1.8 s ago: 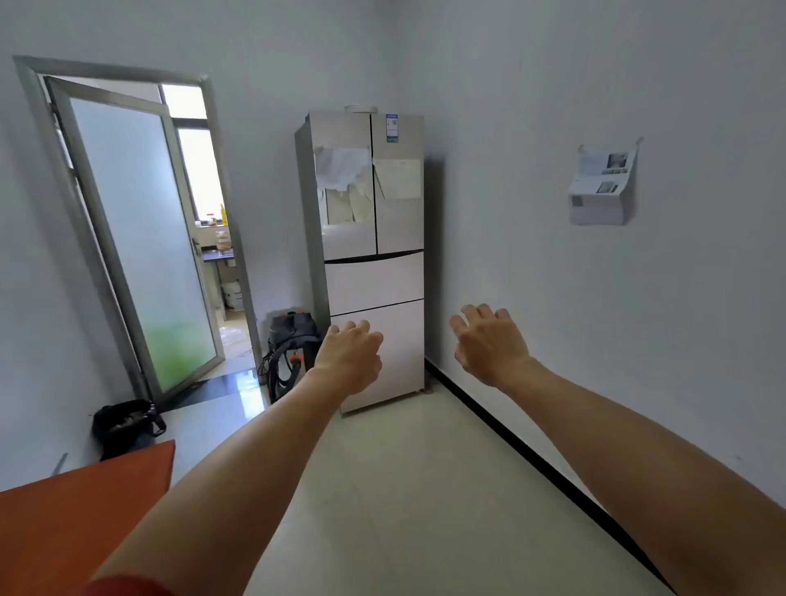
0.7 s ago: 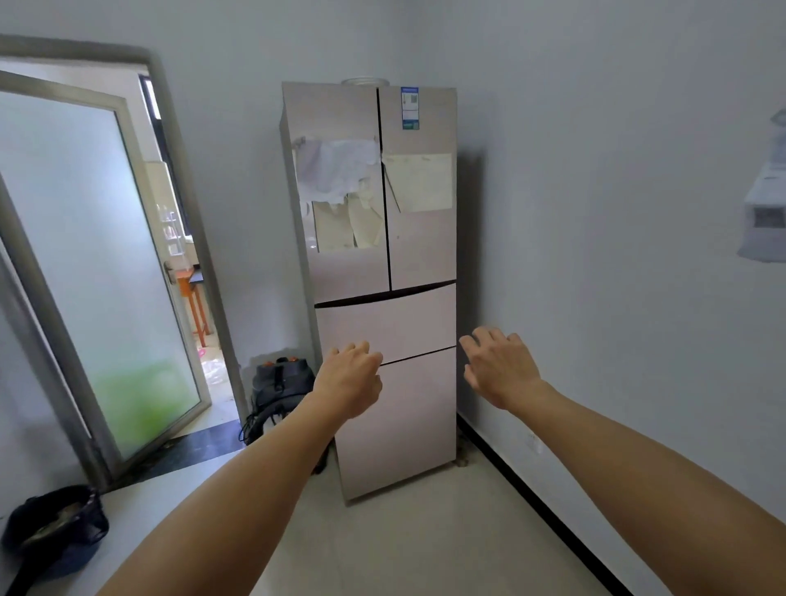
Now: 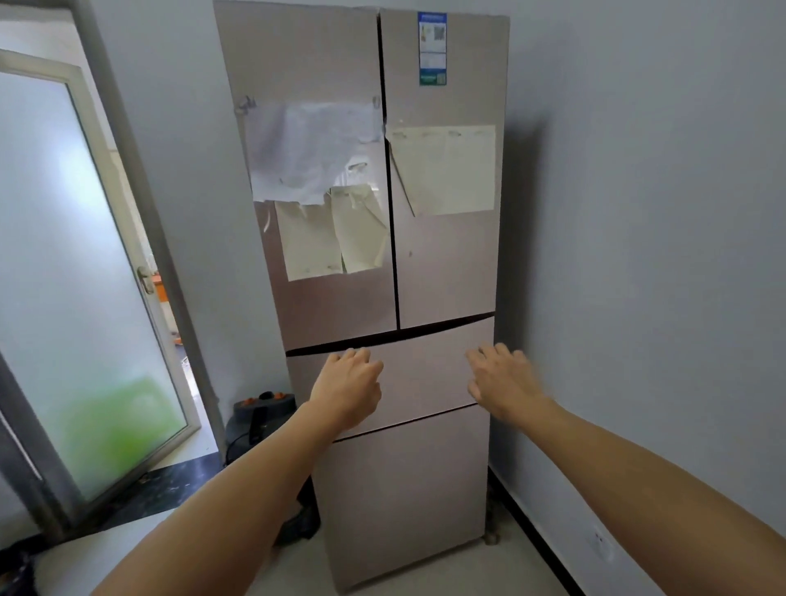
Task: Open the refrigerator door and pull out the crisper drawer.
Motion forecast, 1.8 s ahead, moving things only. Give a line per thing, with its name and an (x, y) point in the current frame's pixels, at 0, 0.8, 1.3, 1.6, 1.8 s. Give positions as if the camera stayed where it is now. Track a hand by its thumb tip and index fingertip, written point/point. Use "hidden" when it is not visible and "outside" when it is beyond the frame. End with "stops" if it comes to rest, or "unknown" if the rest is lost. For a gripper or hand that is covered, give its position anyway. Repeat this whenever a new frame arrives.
right upper refrigerator door: (445, 170) (413, 204) (424, 217) stops
left hand: (379, 376)/(377, 368) (391, 285)/(400, 272) (392, 276)/(403, 271) (396, 279)/(408, 274) (410, 290)/(424, 281)
right hand: (469, 380)/(475, 360) (433, 309)/(441, 321) (439, 310)/(423, 321) (443, 308)/(425, 319) (449, 314)/(437, 325)

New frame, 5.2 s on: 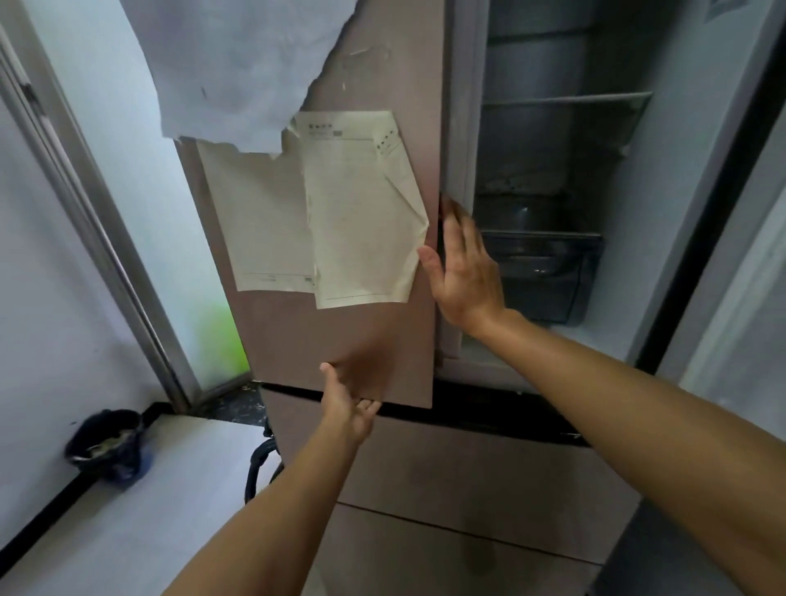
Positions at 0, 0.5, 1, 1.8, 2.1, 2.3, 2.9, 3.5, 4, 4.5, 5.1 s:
left upper refrigerator door: (319, 160) (311, 151) (271, 185) (48, 180) (58, 172) (85, 179) stops
clear crisper drawer: (534, 276) (534, 276) (534, 276) (534, 276) (534, 276) (534, 276) (534, 276) (534, 276) (448, 266) (428, 290) (393, 329)
left hand: (329, 359)/(351, 376) (329, 362)/(350, 378) (275, 401)/(301, 411) outside outside outside outside (362, 276)/(361, 259) (407, 257)/(412, 229) (401, 267)/(404, 247) (388, 297)/(394, 272)
right hand: (420, 243)/(445, 199) (425, 254)/(445, 204) (288, 362)/(313, 288) (186, 425)/(224, 421) (143, 437)/(167, 414) (119, 432)/(123, 409) (209, 394)/(229, 367) (475, 284)/(488, 259) (525, 229)/(515, 240) (537, 249)/(529, 260) (547, 287)/(529, 299)

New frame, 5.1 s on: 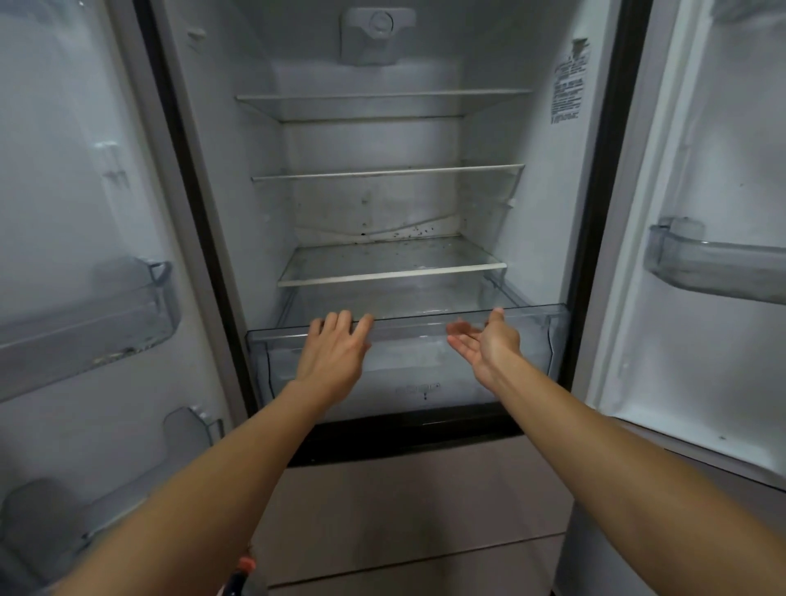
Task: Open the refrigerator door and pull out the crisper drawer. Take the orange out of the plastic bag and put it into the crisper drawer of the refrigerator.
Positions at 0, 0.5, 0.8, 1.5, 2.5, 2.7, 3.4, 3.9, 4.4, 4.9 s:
left hand: (366, 344)/(365, 320) (353, 397)/(352, 365) outside/(266, 587) unknown
right hand: (495, 310)/(478, 322) (450, 365)/(446, 374) (355, 487)/(359, 484) unknown

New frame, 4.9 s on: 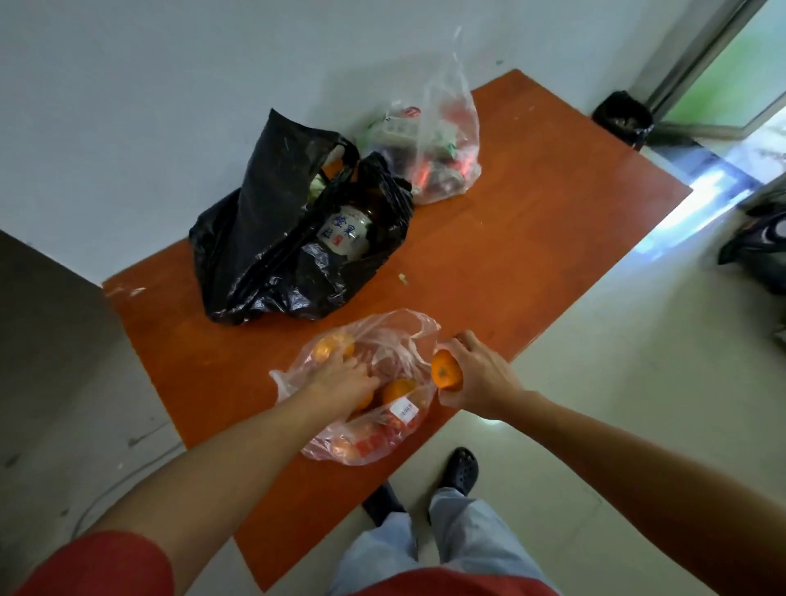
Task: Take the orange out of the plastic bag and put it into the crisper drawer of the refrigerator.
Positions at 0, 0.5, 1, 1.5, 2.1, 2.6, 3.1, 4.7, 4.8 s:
orange: (447, 370) (496, 362) outside outside outside outside outside outside outside
orange: (360, 393) (404, 340) (735, 380) outside outside outside outside outside outside
left hand: (348, 400)/(377, 374) (390, 371)/(413, 324) (695, 406)/(766, 361) outside outside outside outside outside outside
right hand: (434, 396)/(435, 345) (477, 387)/(481, 329) outside outside outside outside outside outside outside

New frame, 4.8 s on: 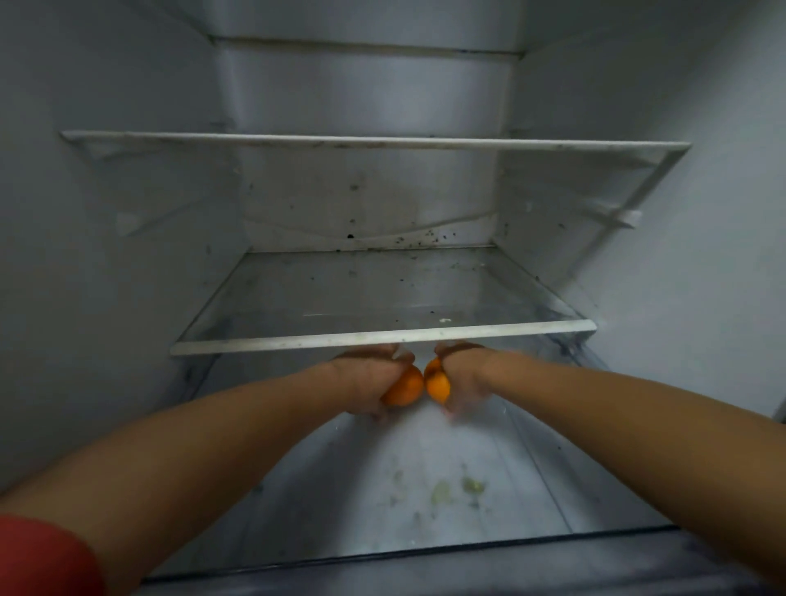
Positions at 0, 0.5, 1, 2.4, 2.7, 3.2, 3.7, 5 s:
left hand: (382, 417)/(404, 351) (368, 418)/(360, 382) unknown
right hand: (445, 412)/(441, 373) (473, 402)/(481, 381) outside unknown

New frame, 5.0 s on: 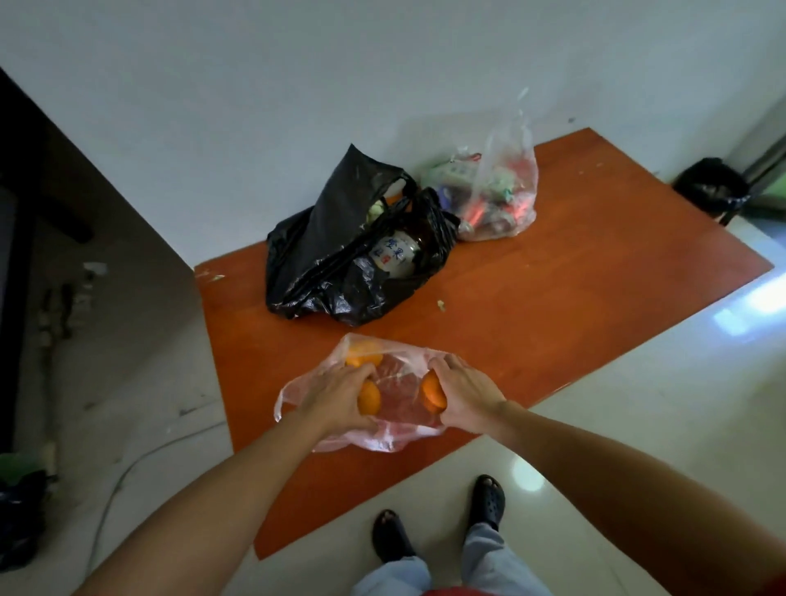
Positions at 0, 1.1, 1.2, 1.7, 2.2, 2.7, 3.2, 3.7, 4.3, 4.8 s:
orange: (435, 390) (692, 340) outside outside outside hidden hidden hidden outside outside
orange: (367, 397) (606, 312) (711, 340) outside outside outside hidden hidden outside outside
left hand: (385, 429)/(377, 378) (610, 337)/(609, 285) (721, 364)/(732, 316) outside outside outside unknown
right hand: (439, 417)/(428, 362) (662, 362)/(690, 299) outside outside outside unknown

